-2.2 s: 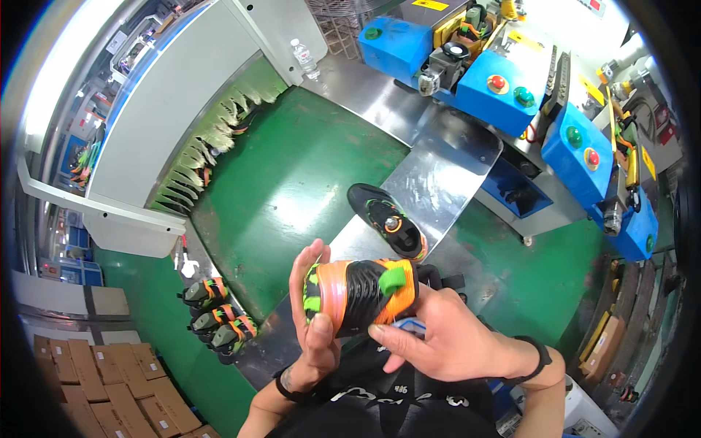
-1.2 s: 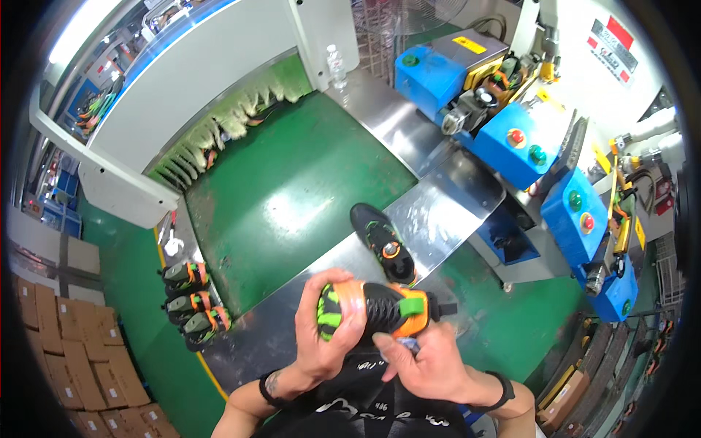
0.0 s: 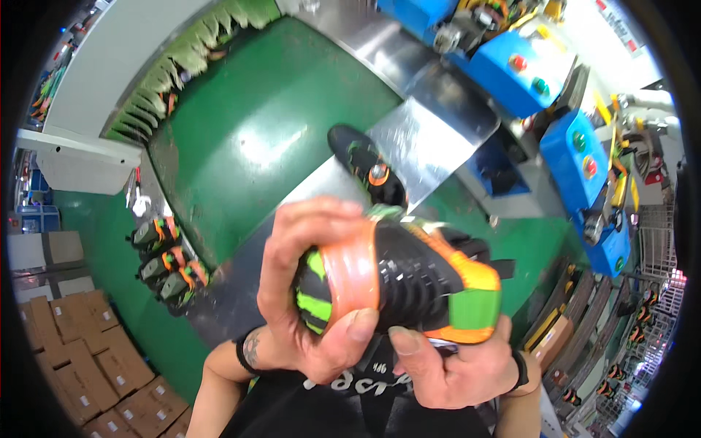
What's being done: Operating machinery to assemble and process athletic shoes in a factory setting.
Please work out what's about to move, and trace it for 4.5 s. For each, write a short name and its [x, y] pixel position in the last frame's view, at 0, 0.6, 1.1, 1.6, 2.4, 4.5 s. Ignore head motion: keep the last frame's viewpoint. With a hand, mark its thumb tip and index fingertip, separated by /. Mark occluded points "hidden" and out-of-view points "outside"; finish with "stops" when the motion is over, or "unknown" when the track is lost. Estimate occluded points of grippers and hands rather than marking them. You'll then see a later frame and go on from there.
black, green and orange sneaker with tag: [394, 283] [390, 259] [386, 252] [385, 262] [310, 216] hidden
black, green and orange sneaker: [367, 166] [367, 166] [367, 166] [367, 166] [367, 166] [327, 231]
left hand: [365, 314]/[336, 224] [377, 317]/[351, 214] [378, 282]/[354, 217] [382, 331]/[339, 213] [306, 272]/[298, 255] [285, 204]/[342, 198]
right hand: [395, 329]/[400, 284] [424, 305]/[410, 290] [416, 279]/[416, 269] [425, 289]/[413, 271] [374, 222]/[415, 177] [364, 311]/[380, 259]

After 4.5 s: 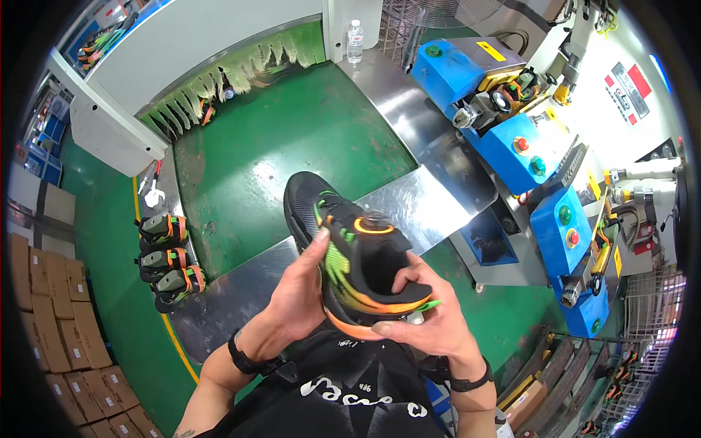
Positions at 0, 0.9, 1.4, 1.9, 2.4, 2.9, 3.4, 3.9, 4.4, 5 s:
black, green and orange sneaker with tag: hidden [309, 272] [348, 301] [342, 256] [311, 230] [451, 368] outside hidden hidden hidden
black, green and orange sneaker: [353, 257] [388, 276] [454, 305] [418, 264] [385, 238] outside outside hidden hidden hidden
black, green and orange sneaker on last: [263, 79] [263, 79] [263, 79] [263, 79] [263, 79] [263, 79] [263, 79] [263, 79] [263, 79] [288, 72]
left hand: [324, 230]/[365, 236] [317, 307]/[311, 283] [359, 372]/[360, 320] [353, 302]/[346, 268] [310, 276]/[303, 267] [392, 380]/[429, 380] outside [398, 411]/[425, 414] [258, 201]/[249, 194] [243, 207]/[228, 201]
right hand: [371, 325]/[390, 286] [397, 293]/[404, 281] [486, 346]/[487, 321] [424, 302]/[427, 284] [349, 276]/[367, 276] outside outside outside [340, 189]/[346, 181] [279, 68]/[289, 63]

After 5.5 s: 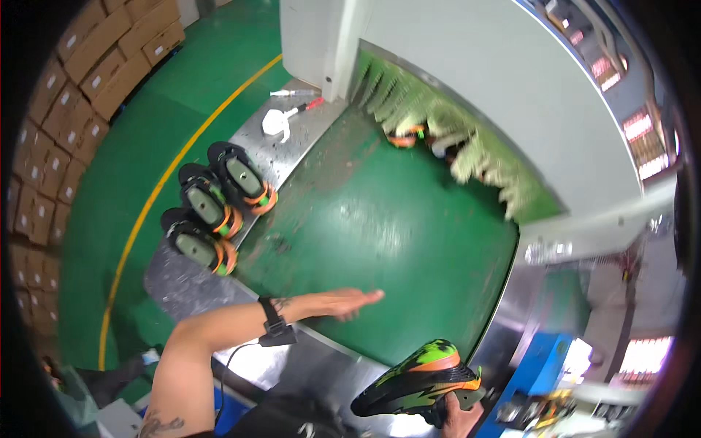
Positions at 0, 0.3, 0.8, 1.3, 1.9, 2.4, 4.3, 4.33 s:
black, green and orange sneaker on last: [422, 385] [386, 432] outside [419, 377] hidden hidden [437, 425] [434, 435]
left hand: [378, 296]/[361, 303] [398, 427]/[402, 423] outside/[411, 437] [342, 344]/[333, 321] [322, 327]/[316, 305] [358, 357]/[355, 329] [426, 402]/[433, 393] [427, 410]/[435, 402]
right hand: [454, 390]/[460, 383] outside outside [407, 417]/[426, 406] [396, 414]/[424, 402] [387, 404]/[404, 393] outside outside

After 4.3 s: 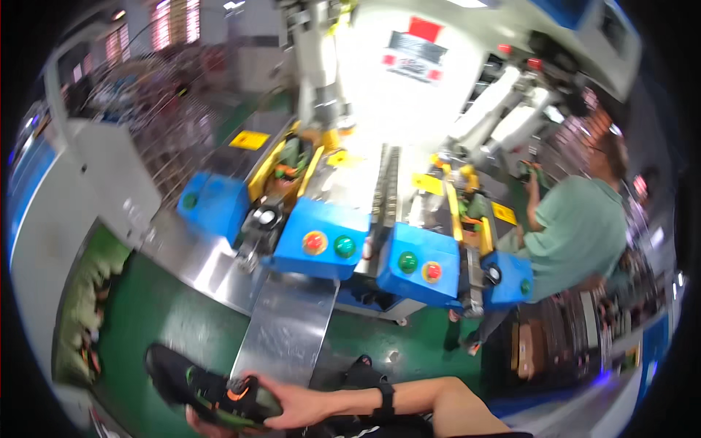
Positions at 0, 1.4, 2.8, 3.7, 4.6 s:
black, green and orange sneaker on last: [214, 394] [298, 188] [285, 154] [285, 160] [285, 160]
black, green and orange sneaker on last: [290, 160] [198, 187] [256, 293] [256, 293] outside
left hand: [191, 400]/[203, 380] [176, 229]/[174, 213] [235, 273]/[218, 262] [266, 327]/[235, 309] outside
right hand: [269, 418]/[243, 378] [319, 182]/[320, 183] [272, 163]/[290, 146] [321, 255]/[327, 216] [355, 349]/[344, 339]

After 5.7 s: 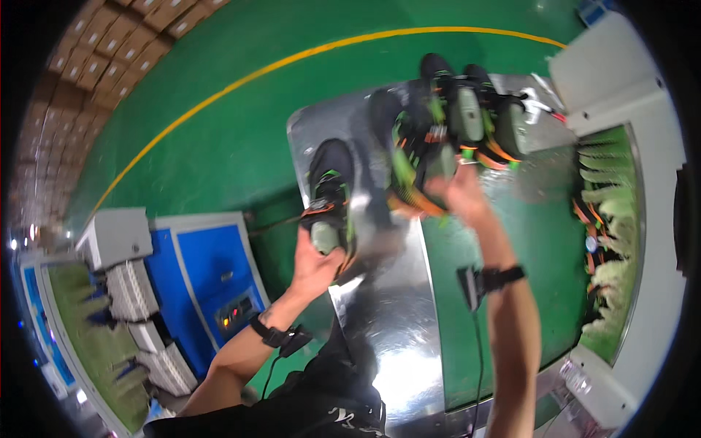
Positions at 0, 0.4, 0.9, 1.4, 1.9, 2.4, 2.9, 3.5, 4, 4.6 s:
black, green and orange sneaker on last: [330, 208] [400, 278] outside [169, 434] [142, 404] hidden hidden hidden hidden hidden
black, green and orange sneaker on last: [414, 159] [432, 400] outside [105, 352] [87, 347] hidden hidden hidden hidden hidden
left hand: [338, 251]/[323, 217] [345, 294]/[358, 257] outside outside [160, 411]/[155, 418] [332, 419]/[336, 424] [474, 266]/[486, 254] [473, 244]/[485, 226] stops
right hand: [434, 191]/[434, 166] [416, 427]/[426, 413] outside [120, 335]/[106, 316] [101, 340]/[84, 327] unknown

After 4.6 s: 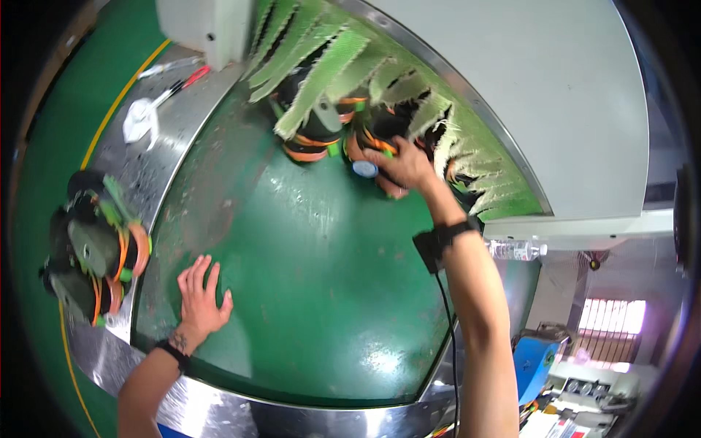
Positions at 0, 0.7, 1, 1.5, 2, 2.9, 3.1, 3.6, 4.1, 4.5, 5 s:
black, green and orange sneaker with tag: [372, 140] [353, 421] outside outside outside hidden outside outside outside outside outside
black, green and orange sneaker: [403, 159] [388, 423] outside stops
left hand: [225, 294]/[215, 266] [311, 420]/[312, 409] outside outside unknown
right hand: [371, 160]/[396, 145] outside outside outside outside outside outside outside outside outside outside

